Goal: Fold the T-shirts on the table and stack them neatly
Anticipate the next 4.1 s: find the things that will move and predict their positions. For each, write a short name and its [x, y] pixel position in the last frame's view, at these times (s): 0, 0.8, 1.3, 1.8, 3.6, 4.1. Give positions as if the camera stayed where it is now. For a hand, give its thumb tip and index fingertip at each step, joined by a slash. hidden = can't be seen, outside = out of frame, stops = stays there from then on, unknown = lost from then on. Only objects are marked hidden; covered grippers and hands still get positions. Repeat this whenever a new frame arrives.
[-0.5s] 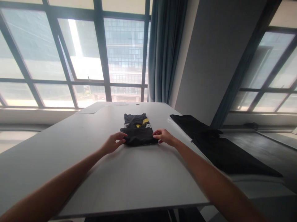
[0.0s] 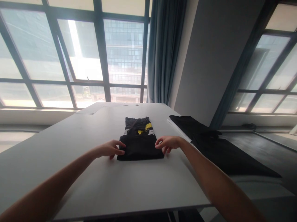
left hand: [124, 151]/[125, 147] [126, 138]/[126, 133] [129, 144]/[128, 136] [123, 151]/[126, 149] [127, 135]/[127, 136] [134, 130]/[130, 127]
right hand: [155, 149]/[156, 147] [154, 134]/[153, 130] [146, 143]/[147, 136] [159, 147]/[153, 145] [151, 137]/[150, 134] [140, 129]/[145, 126]

